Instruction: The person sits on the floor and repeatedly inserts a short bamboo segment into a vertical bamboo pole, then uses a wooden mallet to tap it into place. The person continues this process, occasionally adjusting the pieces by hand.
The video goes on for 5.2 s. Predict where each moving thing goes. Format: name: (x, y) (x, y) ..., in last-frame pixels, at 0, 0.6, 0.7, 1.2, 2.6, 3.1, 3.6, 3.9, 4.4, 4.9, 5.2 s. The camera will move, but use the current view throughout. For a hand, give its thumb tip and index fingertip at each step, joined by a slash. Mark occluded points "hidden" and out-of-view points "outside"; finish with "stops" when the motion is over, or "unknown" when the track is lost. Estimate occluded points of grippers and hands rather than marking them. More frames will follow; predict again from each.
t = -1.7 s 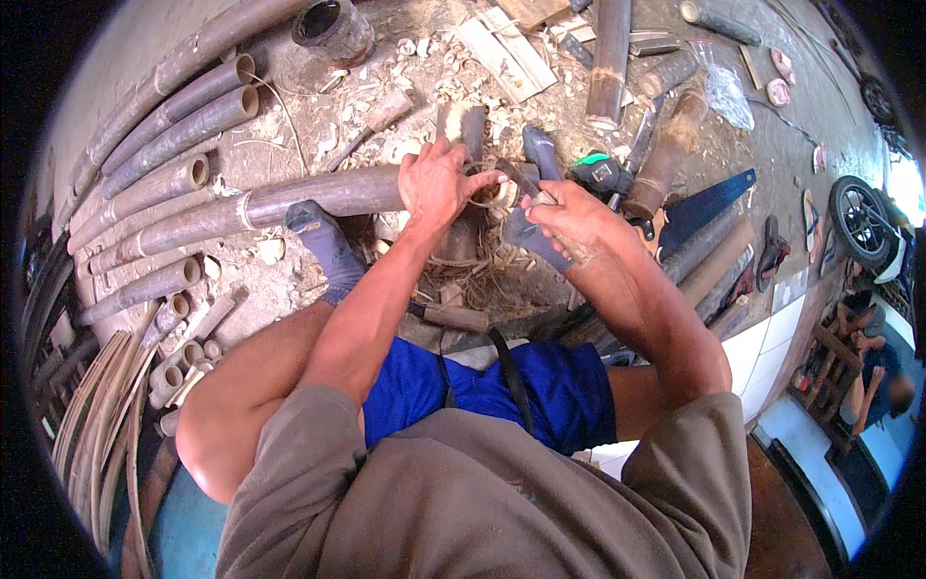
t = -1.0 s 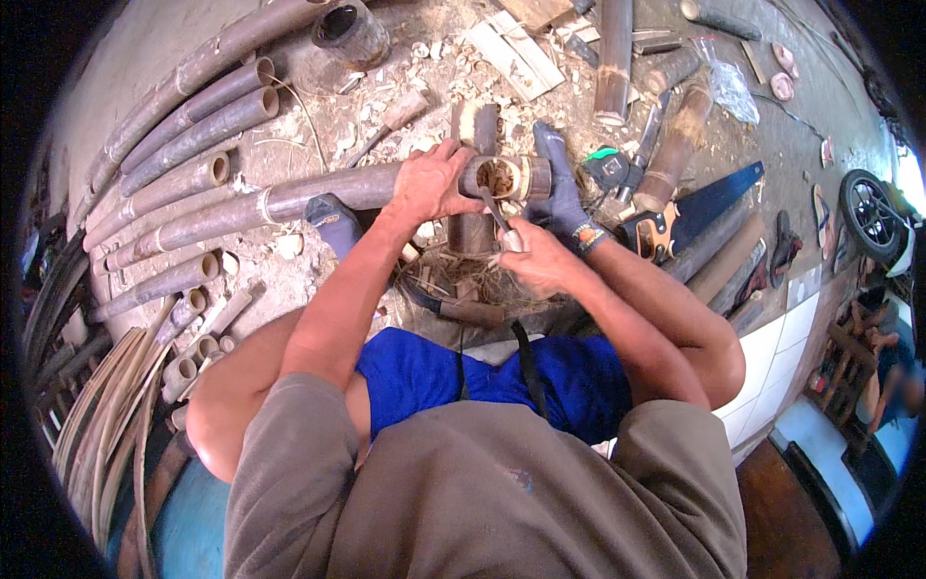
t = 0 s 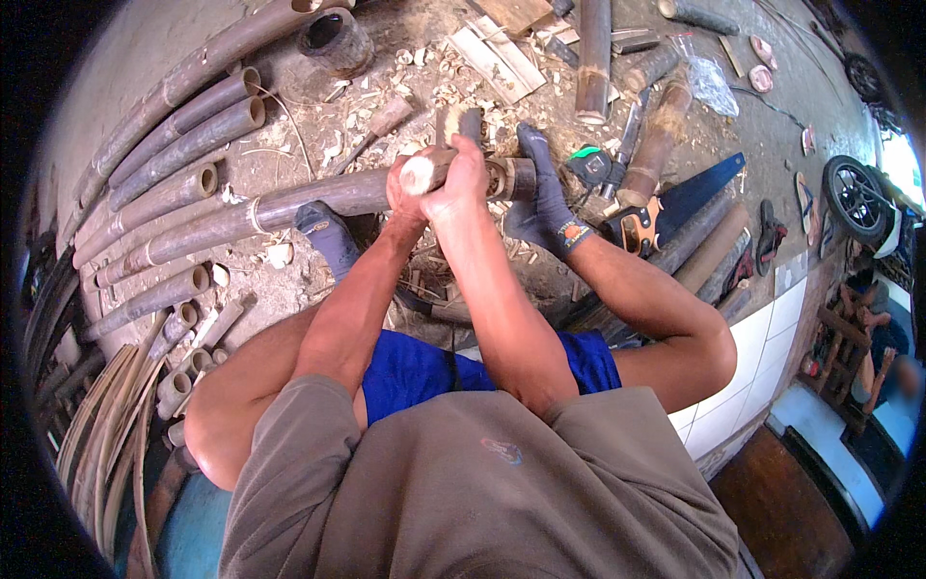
carving knife with a wooden handle: (441, 164) (519, 221) (525, 218) (528, 153) (525, 135) (547, 164) (549, 205) (501, 128) (431, 145) (442, 138) (520, 136)
left hand: (452, 176)/(449, 164) (500, 185)/(449, 154) (500, 183)/(451, 153) (523, 125)/(508, 114) (513, 90)/(534, 145) (561, 121)/(547, 178) (585, 182)/(541, 209) (511, 93)/(508, 138) (417, 150)/(443, 145) (422, 137)/(468, 137) (509, 92)/(528, 147)
right hand: (448, 136)/(437, 152) (502, 230)/(507, 224) (508, 226)/(512, 220) (525, 189)/(527, 173) (501, 75)/(500, 83) (559, 100)/(558, 105) (595, 161)/(591, 161) (513, 71)/(512, 73) (387, 133)/(399, 107) (395, 137)/(399, 121) (504, 77)/(504, 91)

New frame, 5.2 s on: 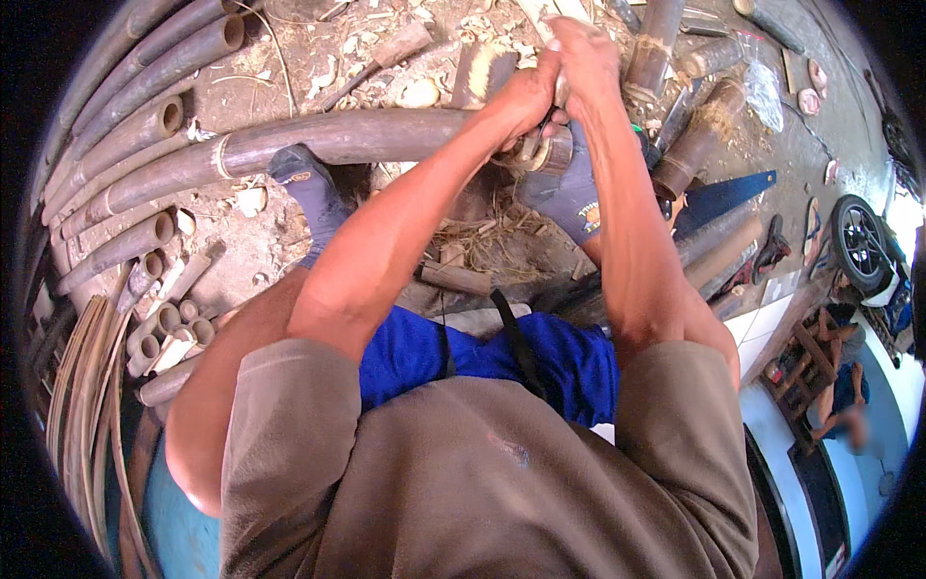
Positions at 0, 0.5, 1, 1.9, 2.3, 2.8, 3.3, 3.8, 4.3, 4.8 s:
carving knife with a wooden handle: (558, 96) (591, 135) (552, 97) (432, 159) (623, 107) (519, 195) (466, 164) (492, 195) (468, 170) (560, 180)
left hand: (558, 41)/(565, 110) (610, 112)/(556, 158) (583, 69)/(545, 117) (418, 155)/(455, 142) (635, 44)/(590, 78) (440, 158)/(449, 94) (441, 152)/(452, 93) (488, 155)/(480, 98) (458, 145)/(475, 93) (451, 155)/(449, 88)
right hand: (552, 21)/(547, 36) (627, 94)/(632, 99) (587, 42)/(586, 42) (367, 176)/(359, 146) (642, 94)/(677, 61) (507, 210)/(513, 202) (439, 158)/(443, 164) (470, 207)/(475, 204) (454, 151)/(449, 158) (540, 197)/(548, 195)

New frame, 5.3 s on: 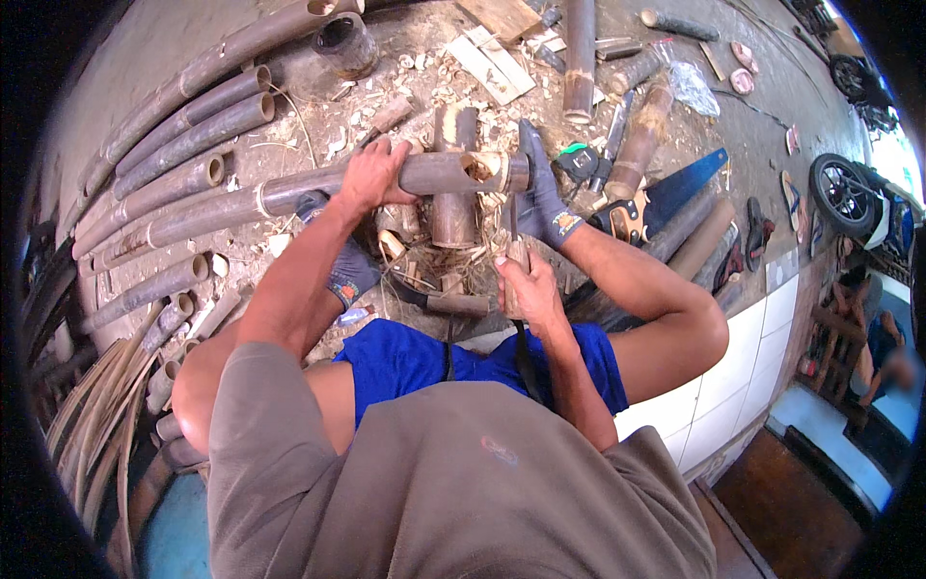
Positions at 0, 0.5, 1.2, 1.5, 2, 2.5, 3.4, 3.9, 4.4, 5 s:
carving knife with a wooden handle: (515, 253) (526, 250) (516, 230) (475, 229) (492, 221) (524, 190) (458, 201) (491, 229) (466, 220) (438, 190)
left hand: (413, 202)/(402, 148) (399, 198)/(396, 146) (429, 201)/(423, 153) (479, 196)/(461, 154) (488, 191)/(455, 157) (494, 177)/(454, 156) (444, 201)/(436, 153) (459, 204)/(450, 151) (454, 197)/(452, 154) (459, 179)/(453, 157)
right hand: (499, 257)/(501, 261) (509, 254)/(510, 254) (494, 230)/(505, 217) (452, 230)/(464, 220) (473, 226)/(481, 217) (517, 209)/(521, 200) (441, 193)/(444, 199) (476, 246)/(488, 232) (445, 229)/(455, 223) (431, 164)/(426, 171)

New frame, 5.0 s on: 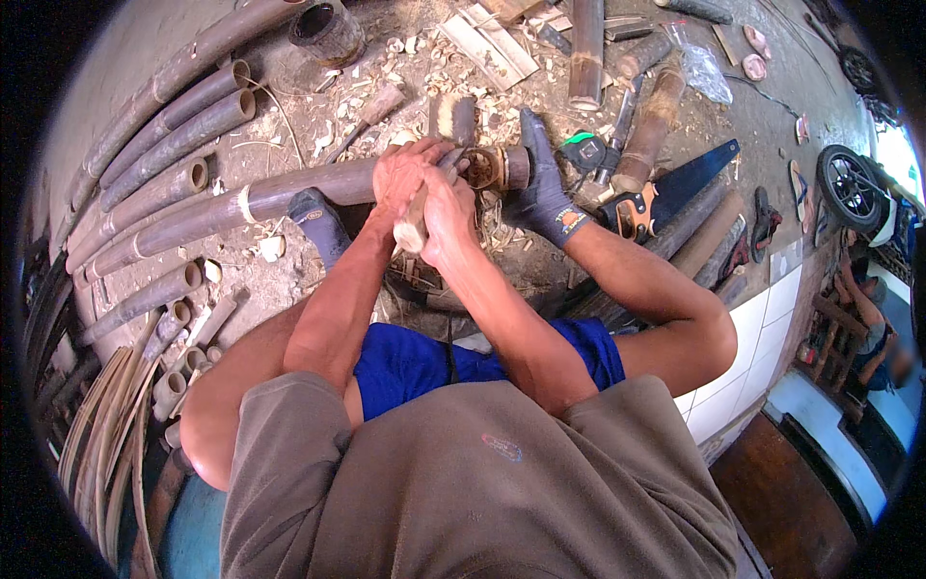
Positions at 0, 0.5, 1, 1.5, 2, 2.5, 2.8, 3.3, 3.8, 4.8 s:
carving knife with a wooden handle: (434, 188) (474, 230) (517, 212) (523, 186) (453, 204) (455, 213) (518, 221) (573, 103) (512, 115) (515, 132)
left hand: (457, 172)/(450, 147) (478, 184)/(442, 145) (492, 175)/(434, 141) (470, 194)/(432, 141) (445, 191)/(418, 146) (442, 186)/(425, 141) (453, 198)/(423, 139) (563, 66)/(543, 101) (512, 83)/(500, 120) (503, 99)/(512, 143)
right hand: (425, 161)/(420, 167) (460, 210)/(459, 214) (498, 212)/(498, 215) (511, 207)/(519, 204) (438, 192)/(436, 201) (461, 175)/(450, 185) (502, 246)/(521, 206) (581, 80)/(569, 85) (517, 65)/(515, 70) (516, 76)/(519, 84)

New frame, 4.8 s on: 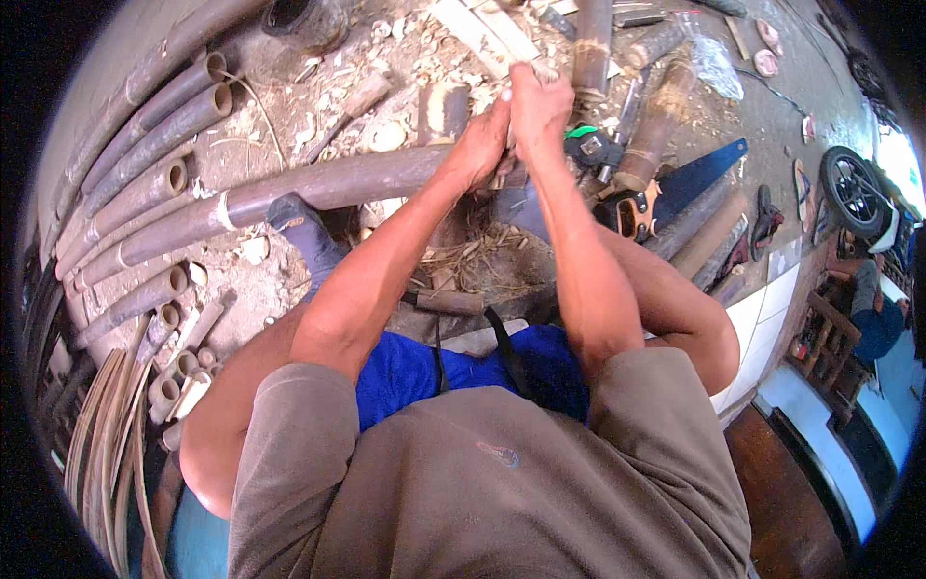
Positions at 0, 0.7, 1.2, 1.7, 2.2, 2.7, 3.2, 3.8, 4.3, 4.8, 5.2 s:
long bamboo pole with a carved hole: (275, 195) (275, 195) (275, 195) (275, 195) (275, 195) (275, 195) (275, 195) (244, 181) hidden hidden hidden
carving knife with a wooden handle: (512, 127) (444, 103) (498, 113) (549, 126) (381, 106) (373, 133) stops
shorter straight bamboo tube: (595, 32) (595, 32) (595, 32) (595, 32) outside (514, 12) outside (712, 216) (511, 177) (426, 311) (408, 375)
left hand: (501, 90)/(509, 136) (413, 100)/(469, 119) (481, 75)/(509, 132) (558, 108)/(525, 137) (396, 126)/(372, 95) (469, 34)/(421, 2) outside (389, 159)/(383, 99) unknown
right hand: (515, 64)/(518, 73) (389, 87)/(403, 72) (475, 54)/(477, 61) (623, 105)/(589, 92) (559, 81)/(588, 84) (511, 181)/(582, 119) (613, 162)/(673, 83) (575, 255)/(610, 222) (473, 263)/(524, 207) (466, 295)/(527, 234) (458, 310)/(524, 245)

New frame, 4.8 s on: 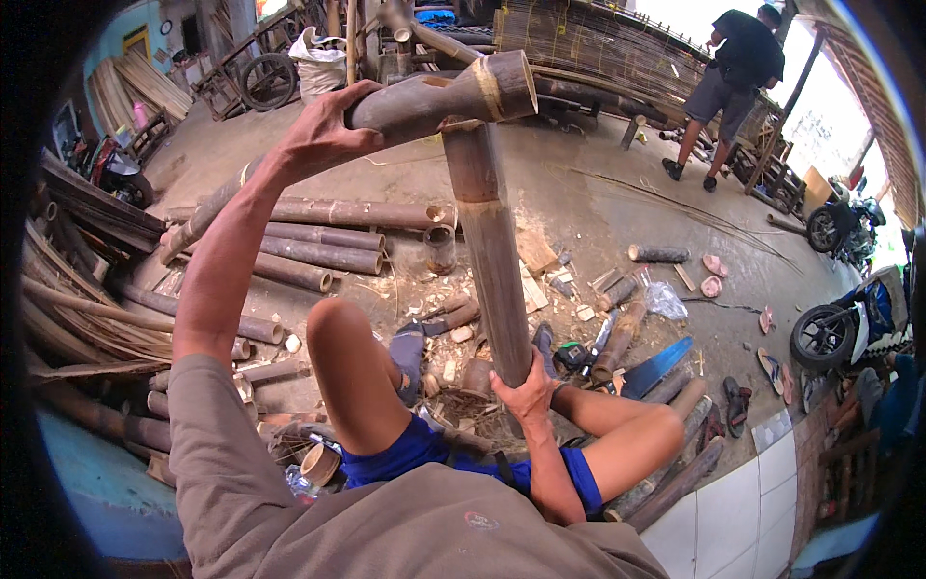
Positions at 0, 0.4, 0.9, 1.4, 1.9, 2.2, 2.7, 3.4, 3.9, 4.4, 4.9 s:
long bamboo pole with a carved hole: (258, 174) (255, 179) (271, 175) (345, 203) (353, 205) (337, 212) (351, 217) (378, 226) (389, 250) (393, 252) (408, 249)
shorter straight bamboo tube: (496, 275) (491, 275) (506, 236) (534, 251) stops
left hand: (379, 139)/(383, 100) (376, 153)/(380, 107) (397, 159)/(401, 106) (465, 223)/(469, 173) (479, 228)/(473, 183) (475, 231)/(470, 183) (490, 248)/(484, 197) (504, 268)/(496, 224) (511, 294)/(501, 255) stops
right hand: (491, 373)/(527, 343) (486, 377)/(525, 346) (509, 319)/(538, 291) (581, 236)/(580, 234) (553, 137)/(568, 164) (553, 161)/(565, 177) (573, 180)/(575, 194) (579, 223)/(579, 241) (588, 245)/(588, 256) (582, 252)/(580, 260) (580, 260)/(584, 259)

